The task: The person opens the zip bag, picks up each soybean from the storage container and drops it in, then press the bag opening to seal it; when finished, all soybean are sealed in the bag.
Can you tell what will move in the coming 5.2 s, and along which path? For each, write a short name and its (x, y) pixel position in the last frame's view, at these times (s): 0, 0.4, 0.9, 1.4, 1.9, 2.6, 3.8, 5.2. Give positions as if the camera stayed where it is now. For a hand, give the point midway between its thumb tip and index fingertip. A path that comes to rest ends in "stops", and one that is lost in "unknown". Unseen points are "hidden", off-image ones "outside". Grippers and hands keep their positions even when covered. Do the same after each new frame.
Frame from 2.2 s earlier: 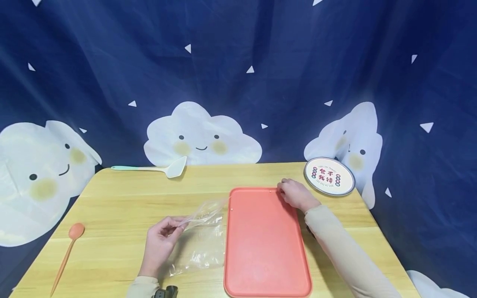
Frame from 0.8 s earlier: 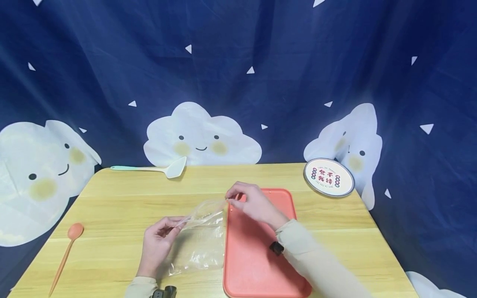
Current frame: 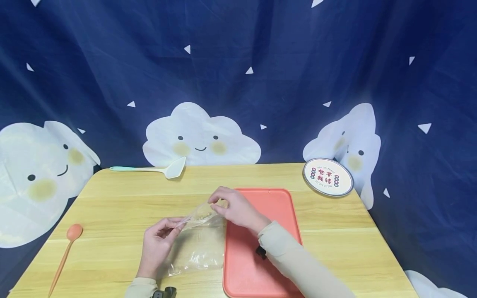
right hand: (208, 206) (238, 191) (267, 192) (268, 194) (271, 196) (232, 196) (222, 192) (231, 210)

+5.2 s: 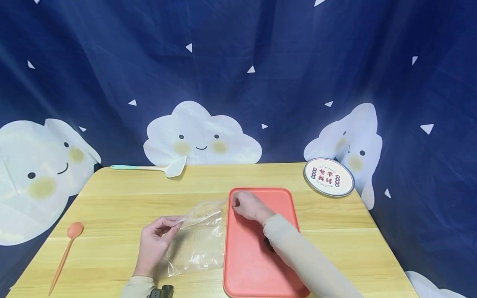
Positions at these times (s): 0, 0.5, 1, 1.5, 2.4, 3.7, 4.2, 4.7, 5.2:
clear plastic zip bag: (198, 238) (198, 238) (198, 238) (197, 239) (193, 235) (226, 224) (229, 228) (231, 228) (233, 227)
small soybean: hidden (236, 195) (209, 201) hidden hidden hidden hidden hidden hidden
left hand: (176, 229) (177, 227) (176, 228) (177, 228) (174, 216) (224, 197) (234, 198) (233, 202) (217, 200)
right hand: (232, 209) (233, 197) (206, 203) (201, 208) (223, 197) (245, 185) (238, 197) (236, 205) (254, 198)

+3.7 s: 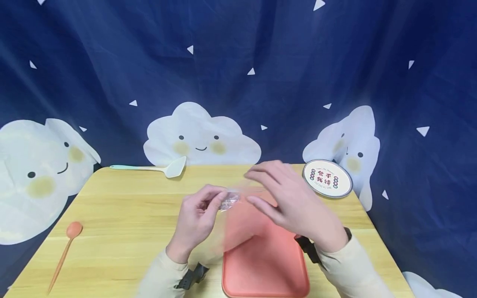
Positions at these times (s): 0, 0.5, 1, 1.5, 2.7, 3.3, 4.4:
clear plastic zip bag: (226, 223) (229, 227) (231, 227) (233, 226) (228, 224) (210, 221) (191, 238)
left hand: (224, 196) (234, 198) (233, 202) (217, 199) (192, 195) (162, 199) (169, 193)
right hand: (245, 184) (238, 197) (237, 205) (254, 198) (272, 196) (251, 200) (218, 195)

